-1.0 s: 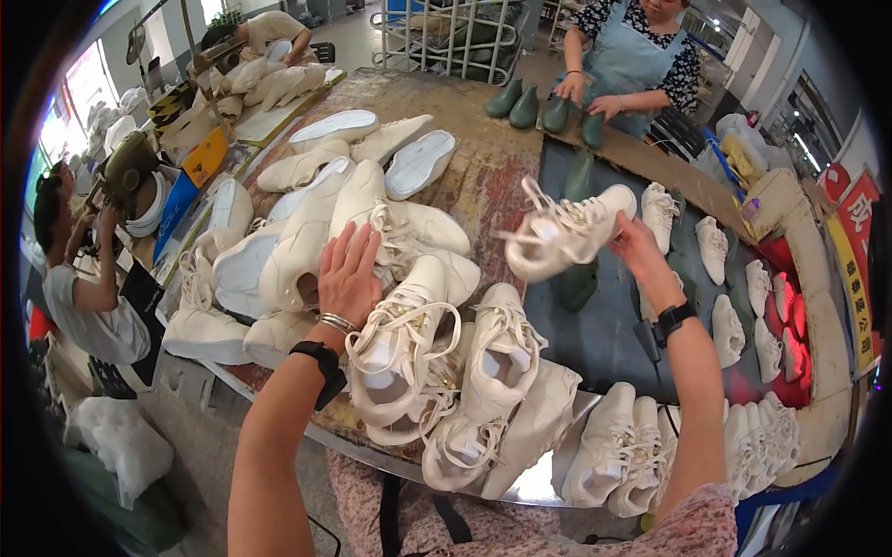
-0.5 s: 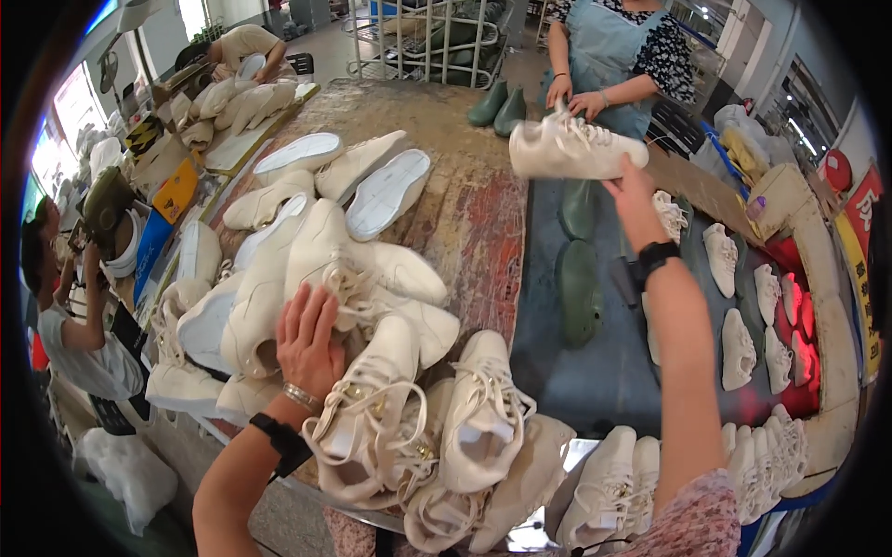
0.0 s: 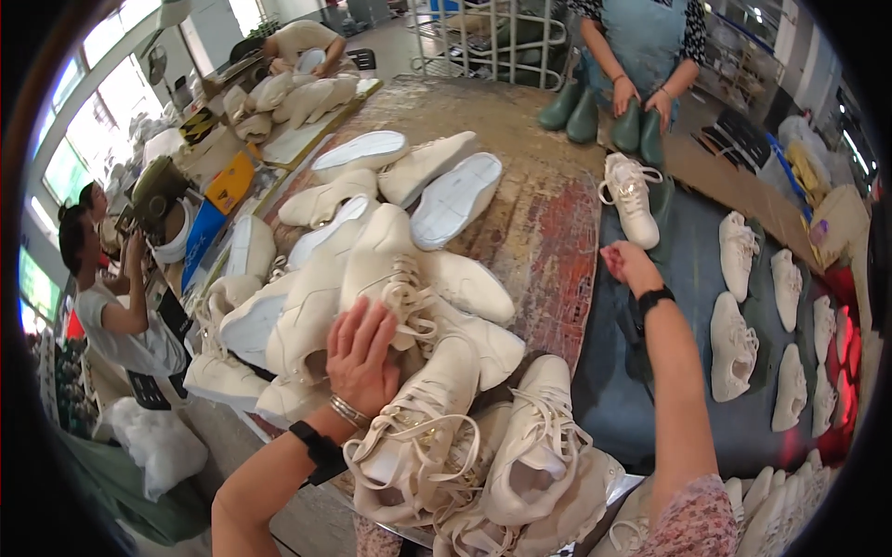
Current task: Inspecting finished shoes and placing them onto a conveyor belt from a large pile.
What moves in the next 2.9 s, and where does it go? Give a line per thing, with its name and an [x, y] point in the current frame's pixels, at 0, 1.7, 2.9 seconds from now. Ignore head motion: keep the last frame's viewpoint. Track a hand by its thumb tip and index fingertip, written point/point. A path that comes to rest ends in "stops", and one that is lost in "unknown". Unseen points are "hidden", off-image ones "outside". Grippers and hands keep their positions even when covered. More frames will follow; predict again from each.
cream lace-up sneaker: hidden [609, 312] [638, 414]
left hand: [382, 360]/[388, 318] [357, 345]/[354, 300] [370, 327]/[352, 279]
right hand: [613, 242]/[609, 244] [613, 326]/[588, 312] [431, 434]/[414, 401]

